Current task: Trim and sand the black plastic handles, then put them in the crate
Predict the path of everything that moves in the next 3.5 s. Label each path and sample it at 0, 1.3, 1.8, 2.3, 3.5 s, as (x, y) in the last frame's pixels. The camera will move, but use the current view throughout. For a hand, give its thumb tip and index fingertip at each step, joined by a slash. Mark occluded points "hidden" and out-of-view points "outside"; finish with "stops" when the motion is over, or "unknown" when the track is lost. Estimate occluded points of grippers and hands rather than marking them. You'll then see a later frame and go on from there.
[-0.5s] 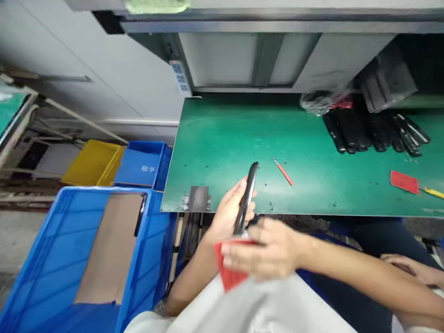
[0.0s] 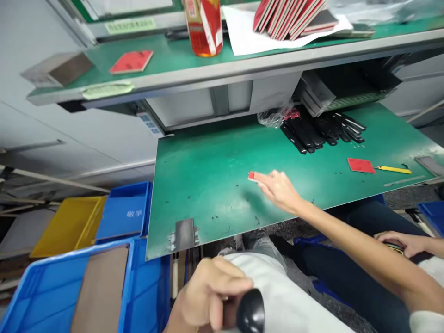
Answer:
black plastic handle: hidden (234, 269) (204, 232) (184, 207) (262, 179)
red sanding pad: (253, 177) (267, 203) (260, 227) (253, 250) (345, 192)
right hand: (259, 193)/(244, 186) (272, 219)/(257, 205) unknown

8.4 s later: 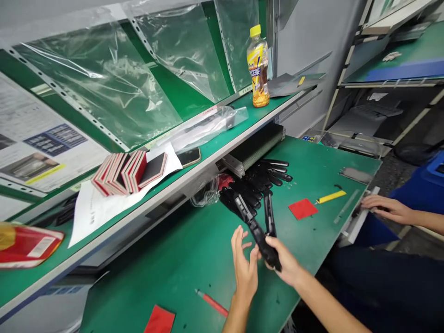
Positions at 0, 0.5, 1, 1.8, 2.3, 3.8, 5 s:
red craft knife: (212, 302) (212, 302) (212, 302) (212, 302) (212, 302) hidden outside
black plastic handle: (270, 220) (333, 254) (332, 194) outside outside outside outside
black plastic handle: (255, 229) (307, 243) (313, 193) (318, 200) stops
left hand: (249, 245)/(244, 231) outside (314, 331)/(312, 329) outside (289, 326)/(289, 319) outside outside
right hand: (264, 232)/(259, 243) (313, 261)/(306, 265) (319, 203)/(317, 202) outside outside outside outside

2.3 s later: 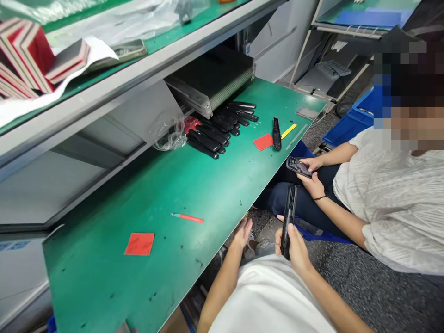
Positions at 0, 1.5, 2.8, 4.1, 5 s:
red craft knife: (188, 218) hidden (151, 305) outside outside
black plastic handle: (288, 222) outside outside outside outside
left hand: (248, 217)/(248, 216) outside outside outside outside
right hand: (289, 226)/(279, 218) (148, 285)/(154, 271) (122, 327)/(136, 287) outside outside

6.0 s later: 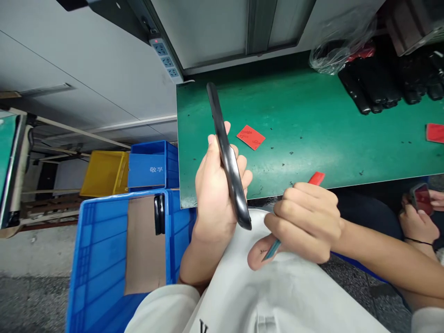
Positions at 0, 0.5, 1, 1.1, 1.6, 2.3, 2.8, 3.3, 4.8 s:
red craft knife: (295, 216) (304, 223) (312, 192) (312, 191) (320, 189) (337, 194) (340, 185) (337, 186) (324, 178)
black plastic handle: (228, 157) (243, 158) (249, 174) (250, 175) (251, 174) (261, 192) (267, 194) (266, 203) (265, 234)
left hand: (217, 131)/(232, 124) (255, 197)/(273, 182) (261, 200)/(280, 184) (261, 207)/(281, 190) (263, 211)/(281, 195) (268, 210)/(284, 181) (275, 212)/(293, 185) (280, 218)/(286, 171) (252, 197)/(270, 169)
right hand: (244, 238)/(267, 226) (263, 227)/(269, 214) (268, 249)/(287, 208) (265, 245)/(293, 211) (261, 226)/(299, 211) (264, 224)/(311, 215) (270, 222)/(310, 207) (276, 207)/(309, 204) (271, 237)/(298, 194)

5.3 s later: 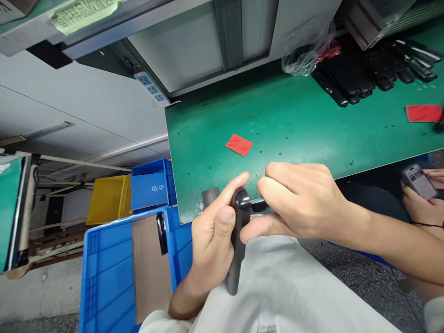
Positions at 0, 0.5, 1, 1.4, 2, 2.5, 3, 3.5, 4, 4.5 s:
red craft knife: (281, 194) (289, 188) (286, 186) (281, 190) (277, 203) (275, 208) (273, 215) (272, 225) (271, 231) (268, 229)
black plastic handle: (237, 240) (239, 239) (240, 232) (239, 225) (238, 219) (237, 215) (237, 213) (235, 208) (228, 198) (219, 184)
right hand: (238, 229)/(276, 204) (240, 229)/(278, 209) (237, 226)/(274, 205) (234, 226)/(268, 210) (235, 233)/(267, 222) (234, 252)/(264, 226) (236, 260)/(264, 233) (238, 283)/(263, 244) (234, 268)/(261, 248) (247, 228)/(250, 221)

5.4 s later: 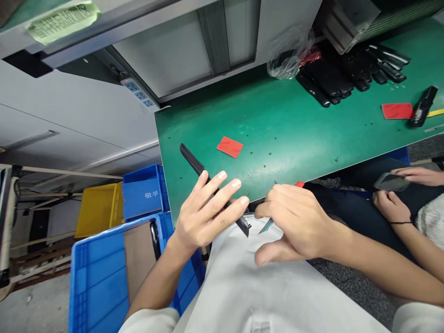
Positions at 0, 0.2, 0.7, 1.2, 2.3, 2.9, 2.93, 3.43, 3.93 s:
red craft knife: (282, 207) (280, 202) (286, 203) (282, 193) (291, 204) (287, 199) (287, 200) (290, 203) (283, 201)
black plastic handle: (215, 191) (216, 190) (217, 188) (221, 197) (224, 207) (239, 223) (240, 223) (240, 220) (243, 221)
left hand: (232, 205)/(244, 201) (232, 206)/(245, 203) (233, 206)/(243, 198) (229, 205)/(244, 191) (232, 216)/(244, 196) (241, 239)/(250, 202) (241, 240)/(250, 203) (242, 240)/(254, 199) (250, 246)/(260, 194)
right hand: (256, 253)/(260, 218) (239, 257)/(267, 221) (234, 238)/(268, 223) (242, 240)/(270, 210) (241, 239)/(276, 225) (245, 245)/(275, 217) (245, 245)/(275, 217) (243, 227)/(276, 222) (256, 261)/(272, 211)

